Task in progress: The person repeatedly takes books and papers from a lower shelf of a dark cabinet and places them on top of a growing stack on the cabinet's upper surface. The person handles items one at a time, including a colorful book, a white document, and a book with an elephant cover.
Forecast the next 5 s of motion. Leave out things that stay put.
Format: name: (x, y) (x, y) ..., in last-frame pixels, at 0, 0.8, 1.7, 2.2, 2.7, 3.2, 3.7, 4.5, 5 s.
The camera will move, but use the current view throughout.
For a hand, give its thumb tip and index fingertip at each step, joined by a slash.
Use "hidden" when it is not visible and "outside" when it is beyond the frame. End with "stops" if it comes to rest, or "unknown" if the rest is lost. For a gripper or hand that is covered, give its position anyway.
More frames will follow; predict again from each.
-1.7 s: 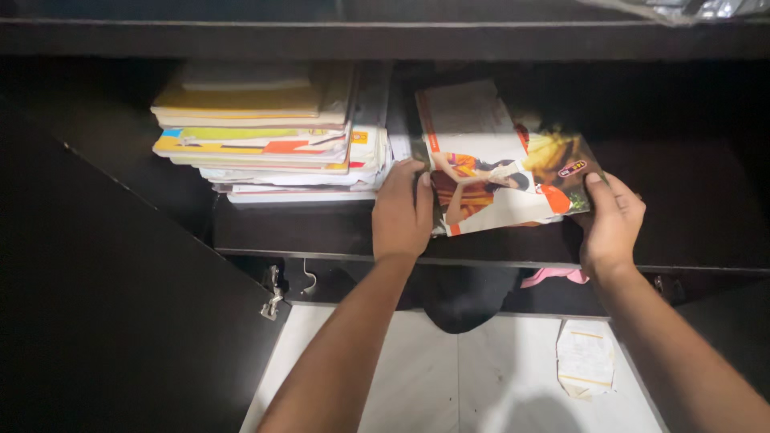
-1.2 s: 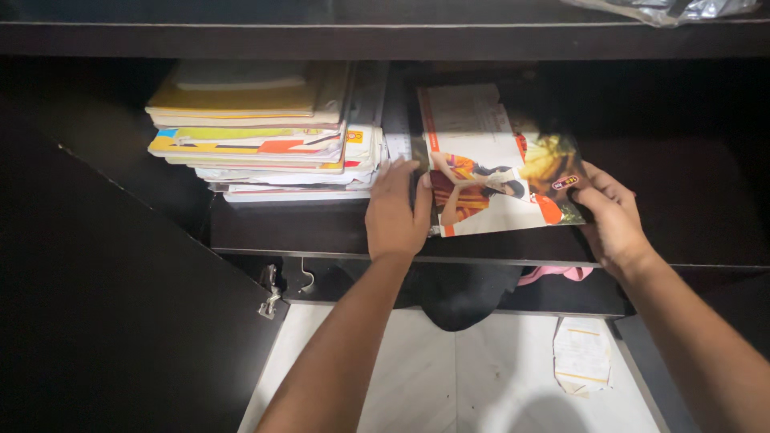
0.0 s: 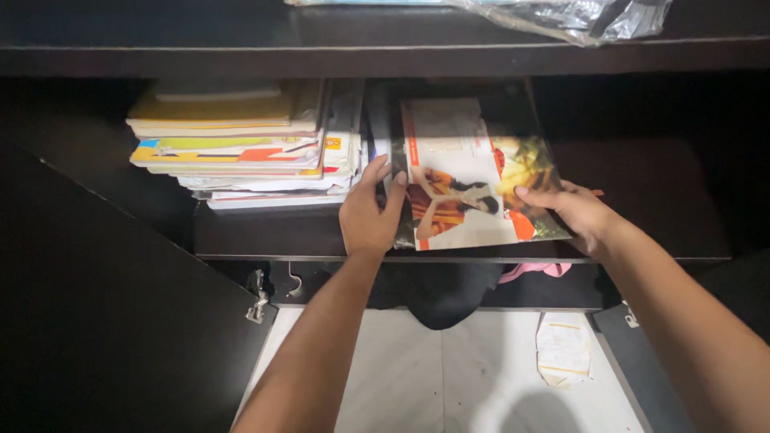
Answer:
colorful book with woman on cover: (473, 168) (507, 239) (519, 270) (540, 308) (623, 390) outside hidden hidden hidden
left hand: (401, 178)/(383, 158) (450, 240)/(406, 221) (467, 251)/(439, 262) (480, 282)/(471, 278) (539, 329)/(530, 313) outside/(608, 362) unknown
right hand: (521, 191)/(519, 189) (554, 252)/(536, 278) (580, 273)/(566, 298) (598, 307)/(587, 320) (738, 348)/(656, 371) outside unknown

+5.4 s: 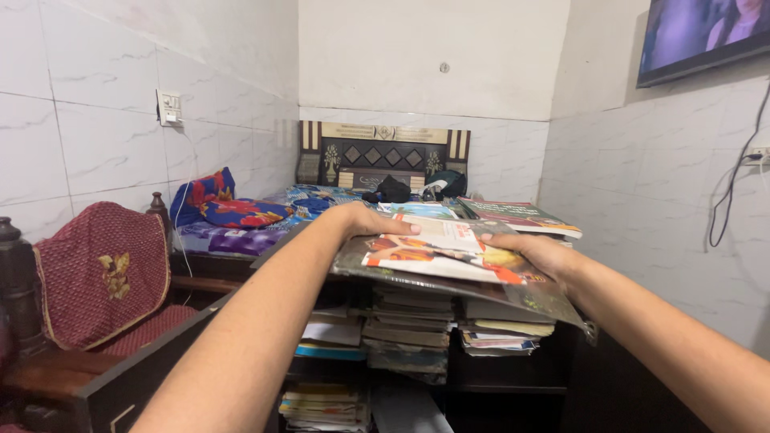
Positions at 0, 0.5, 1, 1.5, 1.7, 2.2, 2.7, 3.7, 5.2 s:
colorful book with woman on cover: (448, 255) (430, 224) (425, 217) (438, 214) (437, 212) (437, 210) (437, 211) (431, 208) (428, 202)
left hand: (418, 235)/(390, 240) (373, 179)/(355, 206) (336, 185)/(362, 189) (362, 196)/(377, 214) (351, 203)/(378, 210) (397, 222)/(385, 208) (402, 224)/(386, 213) (396, 221)/(380, 215) (403, 226)/(396, 209)
right hand: (485, 238)/(481, 258) (458, 214)/(458, 230) (497, 195)/(479, 207) (507, 215)/(486, 205) (505, 216)/(489, 202) (475, 231)/(490, 201) (448, 242)/(487, 206) (452, 234)/(488, 205) (441, 237)/(451, 208)

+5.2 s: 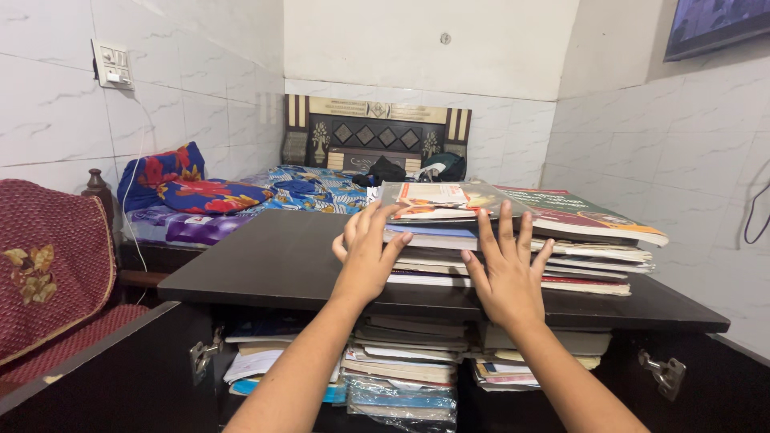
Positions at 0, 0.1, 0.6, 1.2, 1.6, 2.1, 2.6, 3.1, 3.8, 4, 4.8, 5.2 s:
left hand: (409, 236)/(398, 210) (410, 239)/(407, 208) (430, 272)/(417, 207) (427, 276)/(414, 207) (426, 277)/(412, 204) (430, 287)/(409, 206) (431, 282)/(409, 203) (438, 265)/(397, 198) (436, 250)/(403, 187) (435, 249)/(404, 189) (459, 387)/(457, 334) outside/(431, 424)
right hand: (464, 254)/(481, 211) (464, 255)/(482, 211) (446, 274)/(457, 221) (443, 275)/(455, 222) (446, 274)/(462, 221) (444, 280)/(455, 227) (447, 277)/(462, 222) (447, 277)/(468, 220) (453, 267)/(478, 210) (454, 268)/(482, 210) (453, 374)/(482, 320) outside/(469, 415)

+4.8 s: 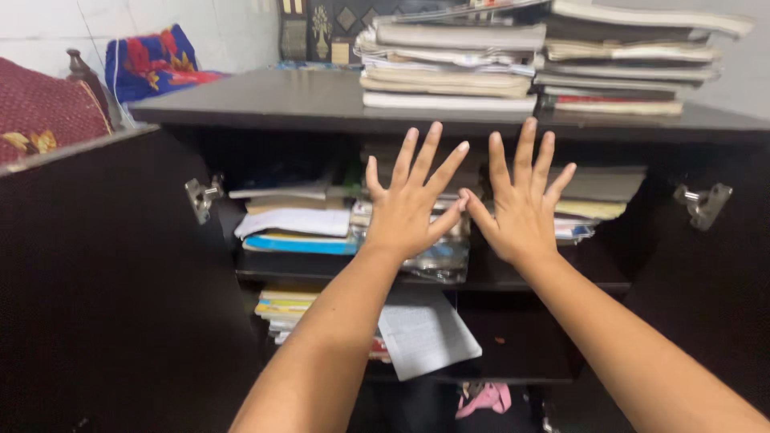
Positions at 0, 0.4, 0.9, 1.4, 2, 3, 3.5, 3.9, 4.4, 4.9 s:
white printed document: (425, 334) (425, 334) (425, 334) (425, 334) (404, 352) (399, 346) stops
left hand: (466, 205)/(465, 147) (447, 303)/(438, 252) (437, 370)/(425, 323) (428, 379)/(408, 338) (401, 334)/(370, 320) (380, 333)/(376, 337) (385, 336)/(377, 333) (390, 340)/(375, 317) (383, 336)/(374, 334) (391, 337)/(378, 335)
right hand: (460, 197)/(495, 134) (446, 297)/(477, 243) (439, 366)/(468, 314) (427, 381)/(456, 334) (429, 348)/(462, 327) (447, 324)/(448, 328) (457, 316)/(452, 323) (453, 332)/(450, 327) (455, 322)/(451, 332) (449, 334)/(462, 334)

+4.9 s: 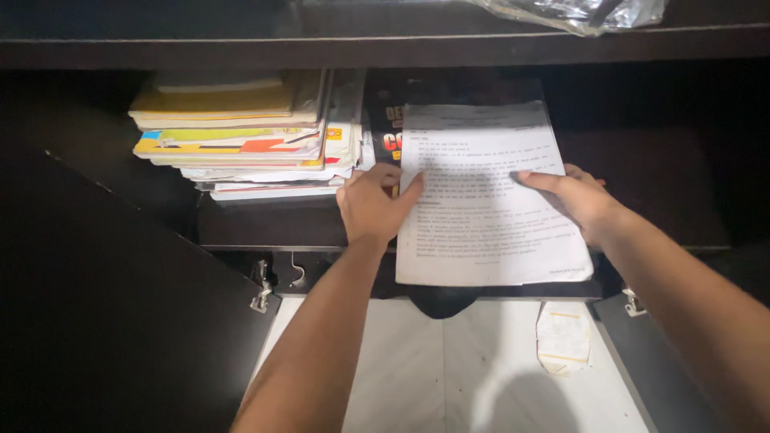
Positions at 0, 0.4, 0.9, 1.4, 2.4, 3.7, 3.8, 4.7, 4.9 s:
white printed document: (487, 196) (492, 229) (513, 270) (582, 318) hidden hidden hidden hidden hidden
left hand: (423, 180)/(399, 176) (447, 199)/(417, 209) (455, 242)/(431, 233) (472, 258)/(418, 229) unknown
right hand: (528, 180)/(545, 182) (543, 220)/(540, 212) (569, 247)/(558, 229) (662, 273)/(629, 286) unknown

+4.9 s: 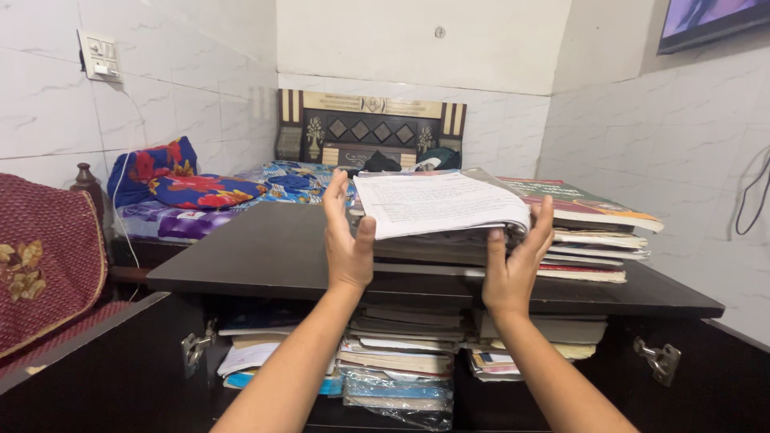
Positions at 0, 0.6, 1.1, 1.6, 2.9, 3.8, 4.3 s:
white printed document: (436, 202) (433, 189) stops
left hand: (370, 219)/(339, 172) (375, 204)/(371, 191) (407, 231)/(378, 184) (430, 247)/(397, 186) (425, 241)/(377, 181) (427, 238)/(387, 181) (421, 294)/(386, 248)
right hand: (493, 229)/(551, 199) (473, 228)/(501, 190) (455, 231)/(474, 193) (431, 244)/(450, 197) (430, 247)/(452, 198) (431, 253)/(452, 201) (449, 298)/(478, 251)

